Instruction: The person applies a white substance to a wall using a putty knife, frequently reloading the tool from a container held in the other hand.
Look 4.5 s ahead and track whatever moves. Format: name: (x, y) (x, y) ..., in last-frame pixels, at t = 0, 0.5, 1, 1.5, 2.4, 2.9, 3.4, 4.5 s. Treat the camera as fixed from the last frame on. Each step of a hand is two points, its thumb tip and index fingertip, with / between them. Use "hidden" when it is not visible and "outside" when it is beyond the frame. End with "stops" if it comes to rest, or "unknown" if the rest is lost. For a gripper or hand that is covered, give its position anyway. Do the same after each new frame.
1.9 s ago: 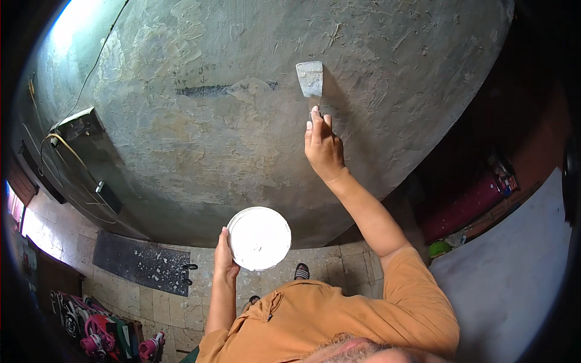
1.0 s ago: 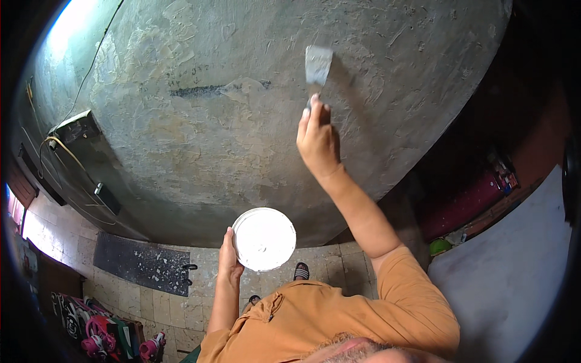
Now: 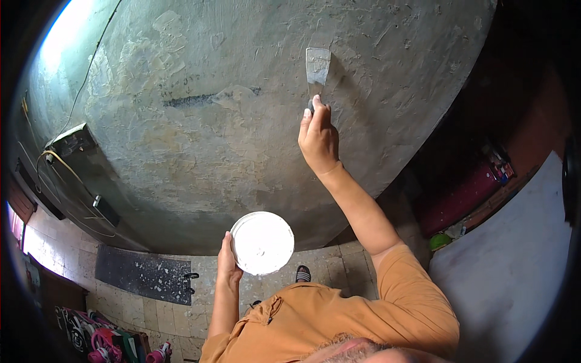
metal putty knife: (316, 79) (320, 71) (325, 63) (306, 65) (311, 101) (300, 93) (303, 105) (297, 88)
round white putty container: (262, 243) (258, 245) (256, 245) (257, 244) (256, 249) (259, 249) (253, 251) hidden
left hand: (226, 232)/(241, 230) (223, 233)/(238, 231) (222, 235)/(237, 233) (222, 235)/(237, 233) (222, 240)/(236, 239) (224, 240)/(239, 238) (219, 242)/(234, 240) unknown
right hand: (305, 111)/(316, 95) (310, 101)/(322, 85) (312, 94)/(323, 80) (294, 100)/(305, 75) (316, 128)/(313, 121) (303, 110)/(298, 127) (305, 126)/(298, 140) (296, 118)/(291, 129)

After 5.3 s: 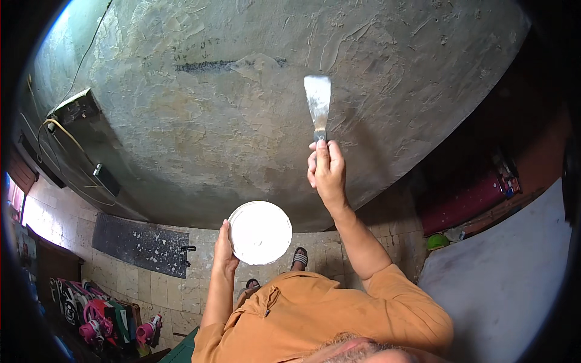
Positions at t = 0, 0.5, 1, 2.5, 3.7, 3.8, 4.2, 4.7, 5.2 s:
metal putty knife: (320, 118) (315, 114) (319, 105) (391, 125) (406, 108) (402, 115) (400, 123) (390, 137) (406, 125)
round white putty container: (261, 232) (261, 233) (258, 235) (296, 235) (300, 234) (303, 232) (304, 232) stops
left hand: (225, 220)/(240, 219) (226, 219)/(240, 219) (226, 221)/(240, 220) (265, 225)/(275, 222) (273, 221)/(281, 219) (274, 220)/(283, 218) (276, 218)/(285, 217) stops
right hand: (319, 138)/(312, 149) (316, 135)/(310, 145) (320, 131)/(314, 142) (391, 146)/(381, 153) (403, 129)/(393, 136) (399, 131)/(391, 138) (400, 142)/(392, 149) (391, 152)/(385, 159) (407, 142)/(398, 150)

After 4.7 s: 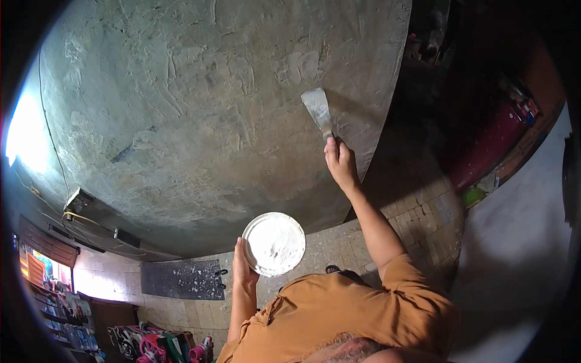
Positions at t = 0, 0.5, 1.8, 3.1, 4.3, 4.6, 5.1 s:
metal putty knife: (323, 120) (337, 98) (296, 225) (342, 85) (329, 81) (330, 88) (310, 86)
round white putty container: (273, 244) (276, 245) (286, 230) (282, 233) stops
left hand: (239, 238)/(254, 234) (241, 239)/(257, 235) (248, 223)/(264, 221) (246, 228)/(261, 223) stops
right hand: (329, 137)/(329, 147) (345, 117)/(343, 129) (314, 227)/(307, 219) (352, 109)/(352, 93) (331, 112)/(335, 95) (330, 117)/(336, 99) (311, 116)/(318, 97)

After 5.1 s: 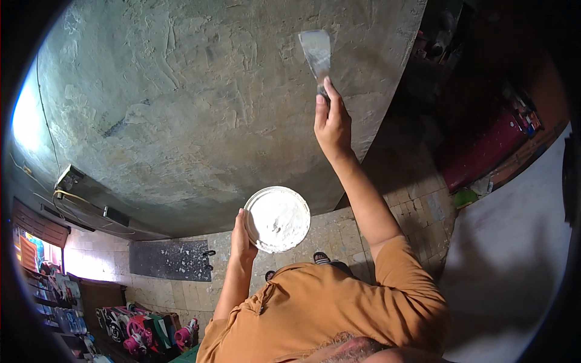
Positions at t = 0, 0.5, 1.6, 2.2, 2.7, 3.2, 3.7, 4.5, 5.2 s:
metal putty knife: (320, 67) (316, 63) (304, 93) (318, 103) (316, 116) (297, 203) (294, 217) (338, 139) (331, 115)
right hand: (318, 98)/(327, 79) (311, 94)/(321, 75) (305, 114)/(314, 96) (315, 126)/(325, 108) (319, 140)/(324, 124) (323, 212)/(313, 200) (311, 217)/(303, 211) (348, 166)/(342, 156) (325, 138)/(333, 124)

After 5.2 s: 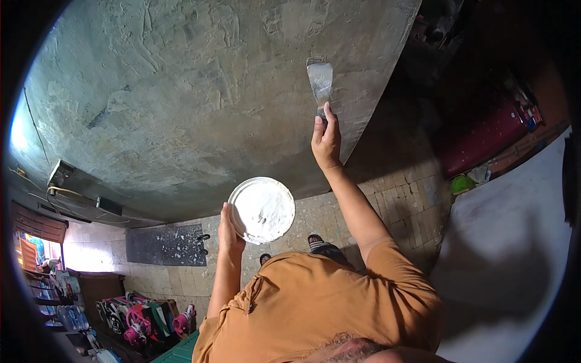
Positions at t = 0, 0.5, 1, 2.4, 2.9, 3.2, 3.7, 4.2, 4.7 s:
metal putty knife: (322, 93) (317, 83) (313, 88) (262, 195) (284, 205) (280, 201) (298, 199) (329, 122) (317, 92)
round white putty container: (261, 211) (263, 211) (263, 210) (267, 207) (264, 203) (261, 199) (266, 195) (265, 191) (257, 200)
left hand: (224, 204)/(240, 200) (227, 203)/(242, 200) (226, 202)/(242, 200) (229, 196)/(247, 195) (227, 196)/(244, 194) (227, 194)/(244, 190) (229, 192)/(247, 189) (227, 190)/(243, 185) (221, 200)/(235, 195)
right hand: (315, 118)/(324, 103) (309, 109)/(321, 93) (306, 112)/(316, 96) (284, 199)/(273, 191) (300, 208)/(298, 199) (297, 210)/(298, 201) (311, 194)/(312, 200) (342, 142)/(331, 136) (323, 116)/(327, 101)

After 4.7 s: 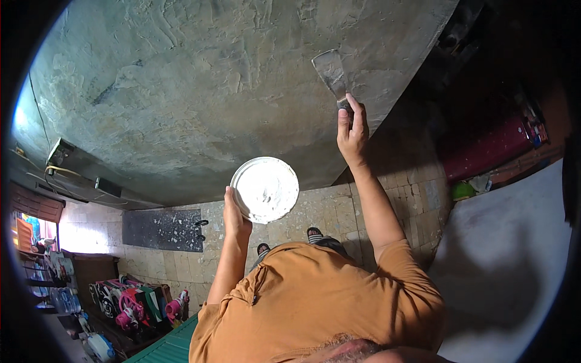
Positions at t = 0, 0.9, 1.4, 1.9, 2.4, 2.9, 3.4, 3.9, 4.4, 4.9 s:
metal putty knife: (338, 85) (317, 51) (319, 49) (317, 54) (320, 65) (327, 73) (317, 83) (311, 71) (317, 73) (323, 91)
right hand: (342, 110)/(348, 95) (320, 77)/(328, 62) (322, 74)/(330, 59) (320, 78)/(326, 64) (321, 85)/(329, 72) (325, 95)/(334, 82) (318, 105)/(325, 92) (313, 95)/(320, 82) (319, 97)/(327, 85) (324, 109)/(332, 97)

